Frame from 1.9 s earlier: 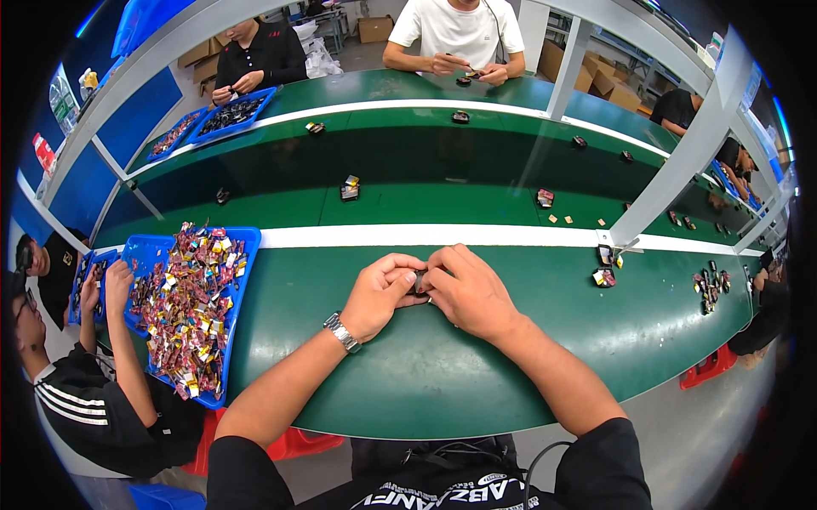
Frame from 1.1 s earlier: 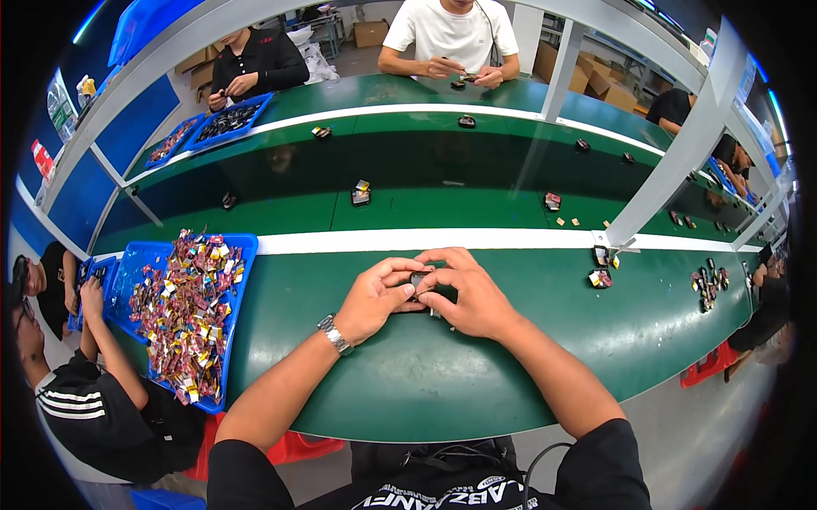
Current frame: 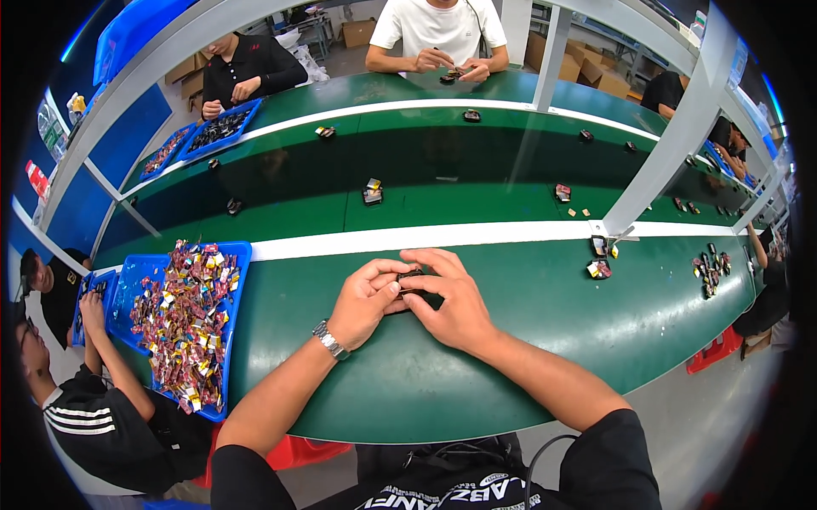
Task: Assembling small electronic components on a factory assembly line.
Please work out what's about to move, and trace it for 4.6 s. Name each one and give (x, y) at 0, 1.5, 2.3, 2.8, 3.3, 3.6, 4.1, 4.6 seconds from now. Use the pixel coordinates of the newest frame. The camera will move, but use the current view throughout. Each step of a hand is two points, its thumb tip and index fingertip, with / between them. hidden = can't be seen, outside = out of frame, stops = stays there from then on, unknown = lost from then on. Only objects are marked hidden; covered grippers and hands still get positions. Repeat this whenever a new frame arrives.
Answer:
small black housing with circuit board: (408, 282) (398, 281) (397, 282) (402, 291) (474, 198) (483, 198) (502, 198) (502, 198)
small black housing with circuit board: (373, 193) (373, 193) (373, 193) (373, 193) (373, 193) (373, 193) (418, 222) (388, 322)
left hand: (400, 283)/(407, 269) (397, 279)/(407, 265) (397, 277)/(405, 264) (399, 277)/(404, 265) (370, 258)/(374, 245) (371, 256)/(376, 248) (365, 241)/(374, 240) (395, 280)/(411, 269)
right hand: (411, 296)/(405, 283) (417, 289)/(410, 278) (417, 285)/(411, 276) (413, 282)/(410, 275) (482, 184)/(486, 181) (459, 181)/(472, 169) (431, 210)/(445, 183) (424, 306)/(414, 267)

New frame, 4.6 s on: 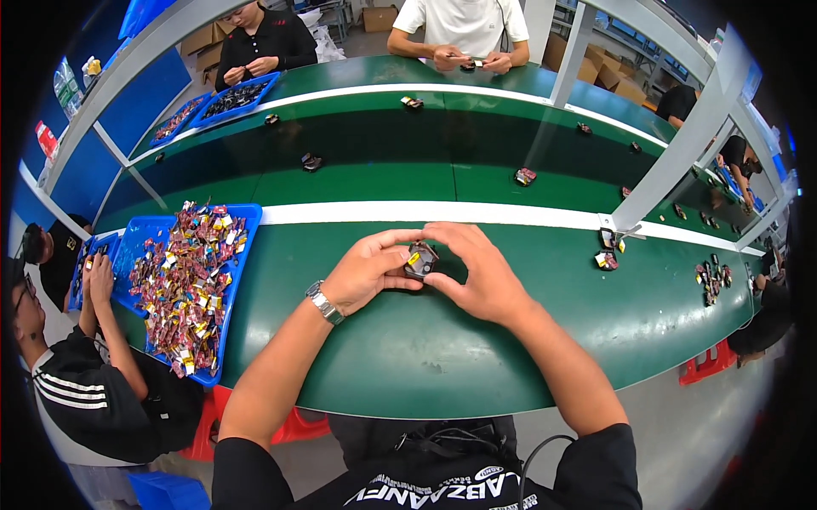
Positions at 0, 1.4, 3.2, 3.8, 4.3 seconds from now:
small black housing with circuit board: (420, 259) (432, 276) (431, 269) (429, 264) (428, 259)
left hand: (409, 246)/(424, 239) (421, 269)/(428, 253) (416, 262)/(423, 248) (415, 260)/(417, 247) (413, 255)/(419, 241)
right hand: (435, 275)/(429, 234) (435, 278)/(435, 274) (432, 275)/(426, 264) (433, 274)/(427, 260) (439, 264)/(436, 250)

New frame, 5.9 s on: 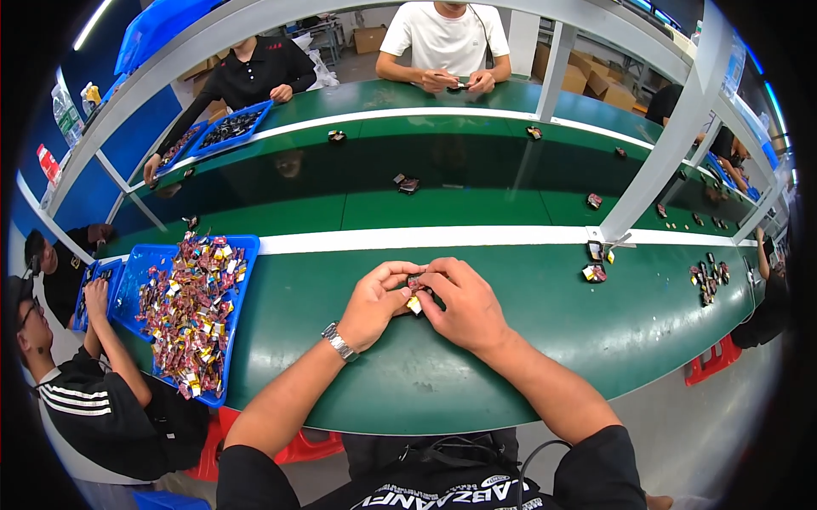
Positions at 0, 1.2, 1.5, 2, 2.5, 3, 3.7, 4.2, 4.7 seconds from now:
small black housing with circuit board: (416, 291) (418, 292) (489, 205) (557, 210) stops
small black housing with circuit board: (407, 184) (407, 184) (407, 184) (401, 184) (370, 278) (398, 285) (395, 282) (404, 281) (404, 282)
left hand: (410, 290)/(417, 271) (409, 287)/(409, 271) (390, 270)/(397, 261) (401, 275)/(407, 274) (381, 258)/(399, 260) (402, 282)/(411, 263) (407, 292)/(418, 269) (405, 286)/(417, 270) (402, 283)/(414, 271)
right hand: (425, 293)/(424, 282) (417, 286)/(420, 277) (494, 197)/(503, 195) (438, 188)/(467, 178) (423, 287)/(414, 245) (423, 295)/(415, 281) (419, 292)/(418, 287) stops

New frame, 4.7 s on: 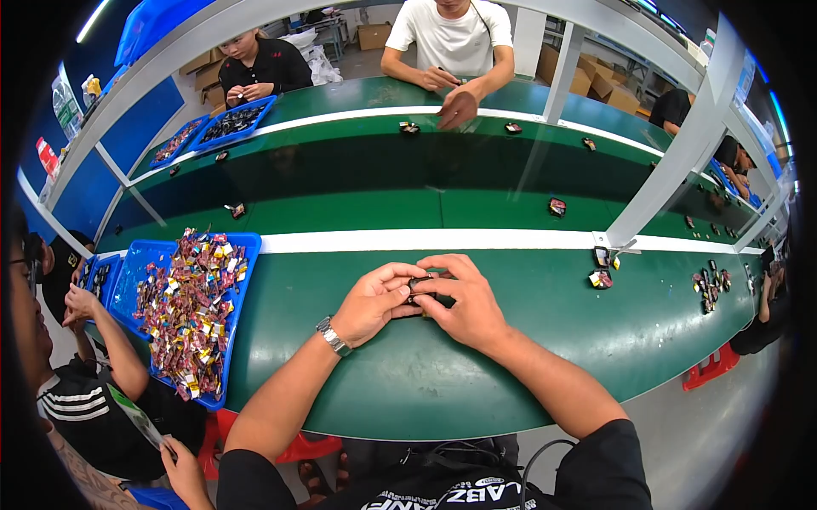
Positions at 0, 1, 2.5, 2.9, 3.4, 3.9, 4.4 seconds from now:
small black housing with circuit board: (420, 289) (422, 284) (408, 286) (406, 284) (407, 286) (404, 290) (467, 214)
left hand: (410, 286)/(422, 273) (404, 285)/(417, 272) (405, 277)/(414, 264) (401, 277)/(412, 263) (407, 278)/(413, 264) (413, 279)/(417, 270) (332, 234)/(315, 228)
right hand: (423, 298)/(419, 288) (423, 297)/(415, 288) (425, 288)/(422, 278) (419, 284)/(419, 279) (424, 275)/(423, 262) (424, 278)/(424, 267) (483, 205)/(484, 200)

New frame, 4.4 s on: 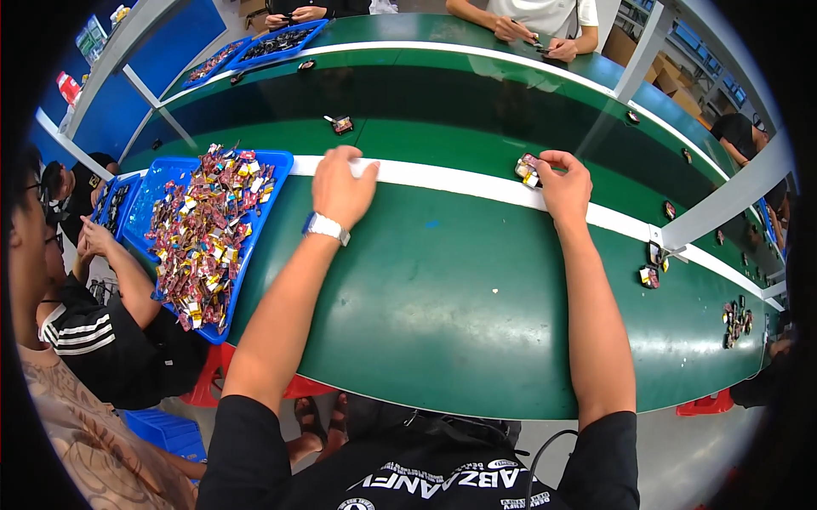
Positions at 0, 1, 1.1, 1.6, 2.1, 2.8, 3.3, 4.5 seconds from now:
small black housing with circuit board: (530, 170) (555, 178) stops
small black housing with circuit board: (341, 125) (452, 226) (455, 234) (463, 211) (461, 217) (466, 223) (467, 229) (475, 231)
left hand: (374, 164)/(355, 155) (447, 244)/(461, 202) (451, 253)/(464, 211) (456, 208)/(473, 190) (462, 210)/(473, 198) (459, 227)/(472, 206) (465, 241)/(476, 212) (460, 232)/(471, 217)
right hand: (544, 164)/(545, 160) (467, 236)/(464, 209) (471, 251)/(469, 233) (490, 234)/(478, 207) (479, 230)/(473, 213) (478, 241)/(476, 230) (477, 239)/(477, 231) (472, 244)/(471, 237)

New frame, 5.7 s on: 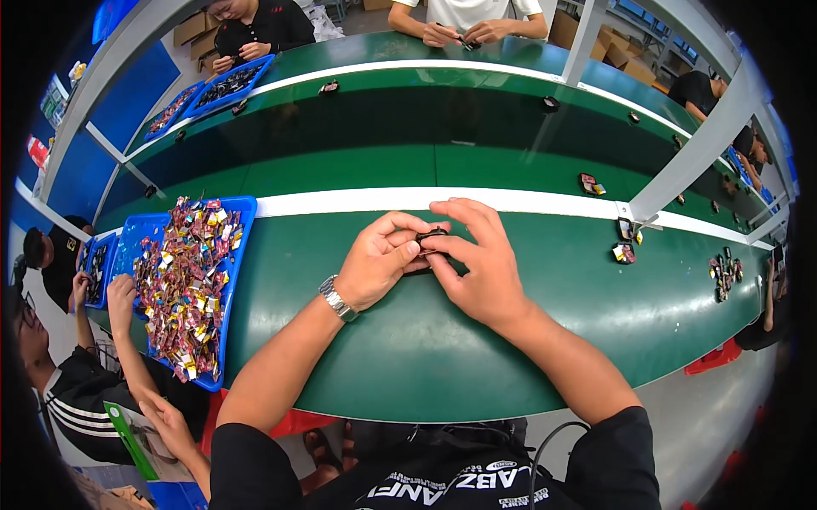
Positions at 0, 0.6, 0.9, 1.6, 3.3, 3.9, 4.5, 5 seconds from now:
small black housing with circuit board: (429, 242) (428, 243) (427, 239) (428, 244) (478, 165) stops
small black housing with circuit board: (149, 191) (149, 191) (149, 191) (149, 191) (149, 191) (149, 191) (171, 182) (179, 178)
left hand: (416, 243)/(423, 228) (416, 242)/(422, 226) (417, 234)/(424, 217) (424, 234)/(432, 223) (417, 232)/(427, 224) (398, 230)/(408, 227) (179, 167)/(174, 166) (191, 181)/(174, 190)
right hand: (436, 254)/(430, 241) (436, 254)/(426, 244) (435, 244)/(431, 233) (439, 245)/(439, 235) (456, 236)/(454, 214) (453, 239)/(449, 231) (459, 241)/(454, 235) (459, 250)/(454, 243)

